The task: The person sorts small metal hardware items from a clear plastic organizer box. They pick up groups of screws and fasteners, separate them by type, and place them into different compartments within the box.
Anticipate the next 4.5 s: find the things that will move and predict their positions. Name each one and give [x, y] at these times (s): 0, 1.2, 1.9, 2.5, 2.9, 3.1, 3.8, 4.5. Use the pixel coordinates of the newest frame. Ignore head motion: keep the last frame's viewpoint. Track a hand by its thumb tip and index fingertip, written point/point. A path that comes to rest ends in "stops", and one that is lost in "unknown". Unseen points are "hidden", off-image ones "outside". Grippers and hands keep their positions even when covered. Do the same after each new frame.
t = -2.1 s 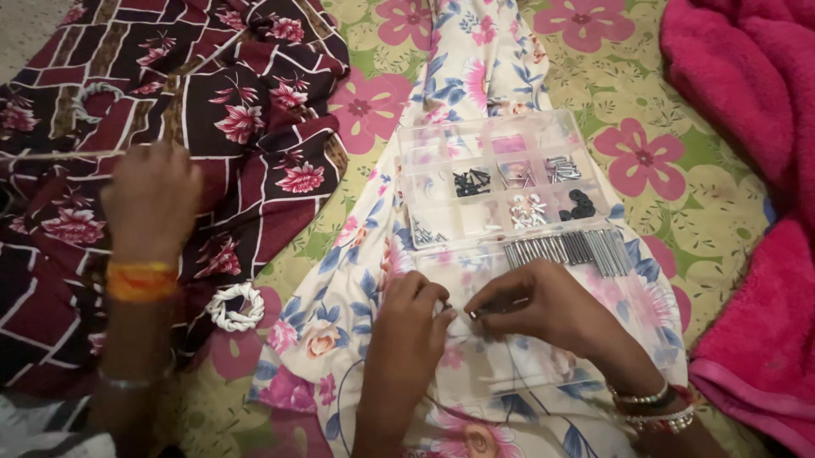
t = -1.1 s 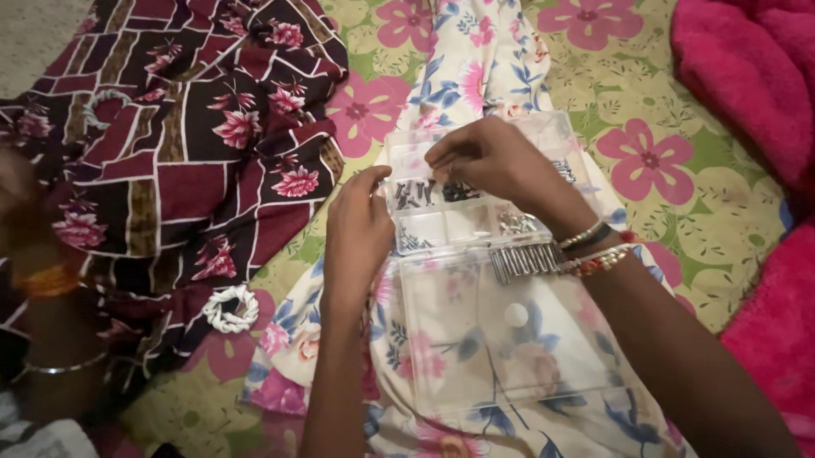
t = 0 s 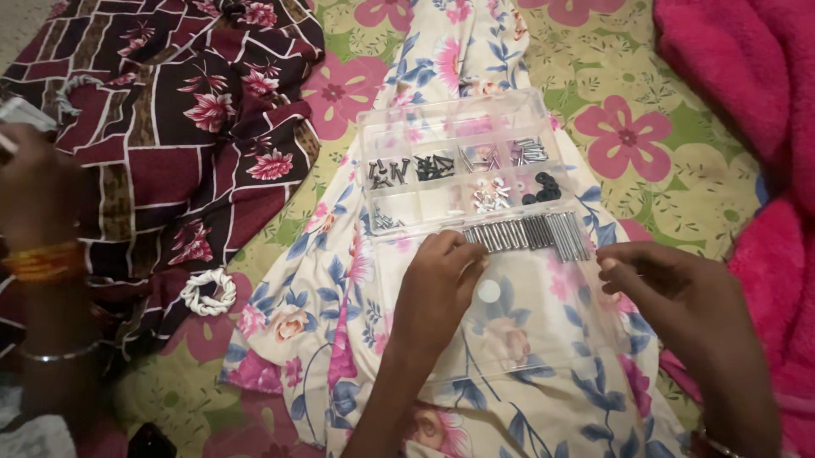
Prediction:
few thin silver screws: [466, 238] [467, 248] [465, 244] [465, 247] [462, 256] [459, 255] [473, 242] [510, 123]
left hand: [484, 263]/[483, 251] [470, 258]/[463, 247] [455, 270]/[454, 263] [432, 289]/[444, 273] [436, 281]/[438, 274] [437, 270]/[431, 266] [438, 278]/[449, 256] [495, 138]/[491, 127]
right hand: [614, 271]/[605, 256] [721, 282]/[713, 264] [709, 285]/[699, 271] [702, 289]/[691, 273] [698, 286]/[691, 274] [691, 285]/[689, 274] [691, 287]/[685, 275] [684, 286]/[686, 274]

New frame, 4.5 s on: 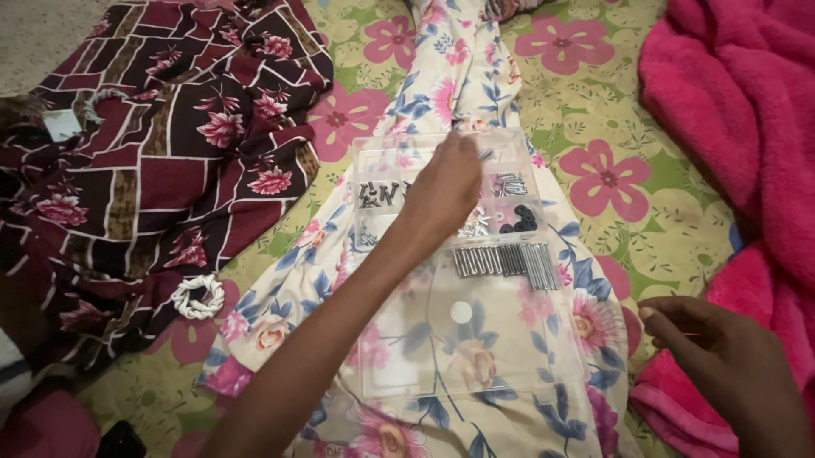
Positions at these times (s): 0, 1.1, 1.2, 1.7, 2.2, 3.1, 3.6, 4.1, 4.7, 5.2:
few thin silver screws: [485, 155] [503, 152] stops
bunch of thick silver bolts: [478, 262] [478, 262] [478, 262] [478, 262] [478, 262] [472, 263] [467, 270] [470, 274] [469, 278] [463, 290]
left hand: [471, 168]/[468, 158] [492, 284]/[500, 259] [489, 285]/[498, 259] [471, 279]/[487, 260] [424, 276]/[491, 257] [442, 260]/[494, 252] [439, 276]/[479, 257] [440, 272]/[481, 260] [439, 271]/[463, 267] [435, 296]/[458, 284]
right hand: [649, 319]/[654, 308] [621, 312]/[618, 301] [622, 311]/[622, 302] [625, 310]/[625, 302] [632, 313]/[627, 302] [631, 312]/[627, 303] [626, 314]/[621, 301] [618, 313]/[616, 306] [613, 314]/[610, 307] [496, 331]/[503, 277]

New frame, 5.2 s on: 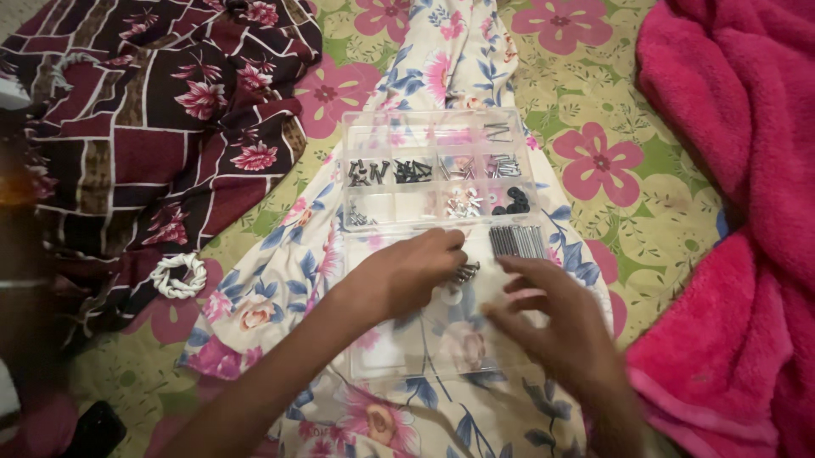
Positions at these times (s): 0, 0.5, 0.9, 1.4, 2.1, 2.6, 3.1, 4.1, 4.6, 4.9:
bunch of thick silver bolts: [463, 272] [466, 290] hidden hidden hidden [469, 310] [457, 298] [494, 319] [512, 269] [490, 217]
left hand: [430, 278]/[454, 266] [439, 298]/[450, 292] [446, 304]/[451, 302] [446, 321]/[456, 314] [436, 331]/[440, 312] [438, 355]/[446, 318] [438, 322]/[451, 293] [439, 300]/[455, 281] [422, 286]/[439, 276] [413, 283]/[429, 277]
right hand: [491, 314]/[500, 260] [463, 308]/[467, 286] [451, 309]/[467, 288] [463, 320]/[470, 297] [467, 326]/[465, 307] [463, 327]/[467, 303] [468, 311]/[451, 291] [497, 286]/[481, 301] [515, 238]/[503, 259] [456, 113]/[470, 143]

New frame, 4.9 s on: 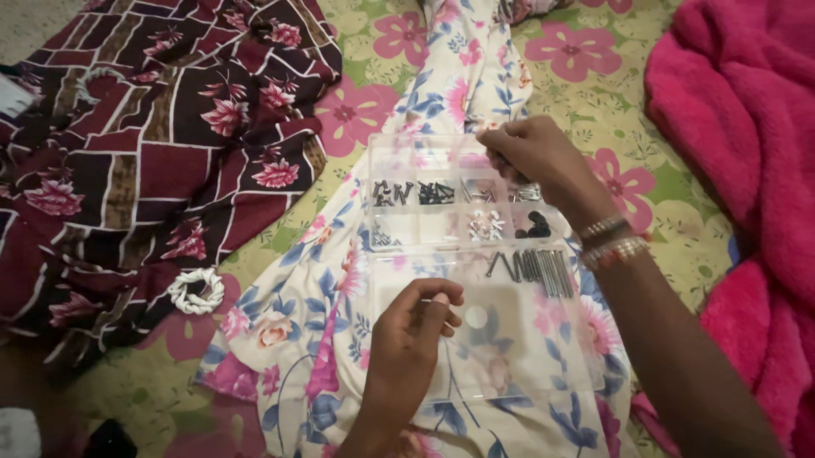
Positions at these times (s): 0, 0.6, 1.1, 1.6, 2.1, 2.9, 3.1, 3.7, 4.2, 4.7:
bunch of thick silver bolts: [518, 239] [477, 154] stops
bunch of long black screws: [526, 265] [526, 265] [526, 265] [520, 261] [514, 262] hidden hidden [515, 258] [475, 153] [444, 153]
single long black screw: hidden hidden hidden hidden hidden hidden hidden [474, 262] [492, 276] hidden
left hand: [445, 300]/[459, 295] [479, 295]/[485, 280] [497, 274]/[514, 245] [493, 265]/[507, 244] [478, 259]/[491, 242] [436, 260]/[454, 249] [432, 262]/[450, 251] [439, 266]/[454, 257] [472, 294]/[480, 276] [440, 148]/[440, 140]
right hand: [482, 134]/[494, 164] [487, 146]/[475, 127] [563, 263]/[557, 240] [539, 274]/[540, 244] [505, 273]/[531, 241] [493, 276]/[494, 269] [511, 298]/[495, 281] [505, 271]/[498, 253] [486, 162]/[481, 156] [503, 141]/[495, 126]

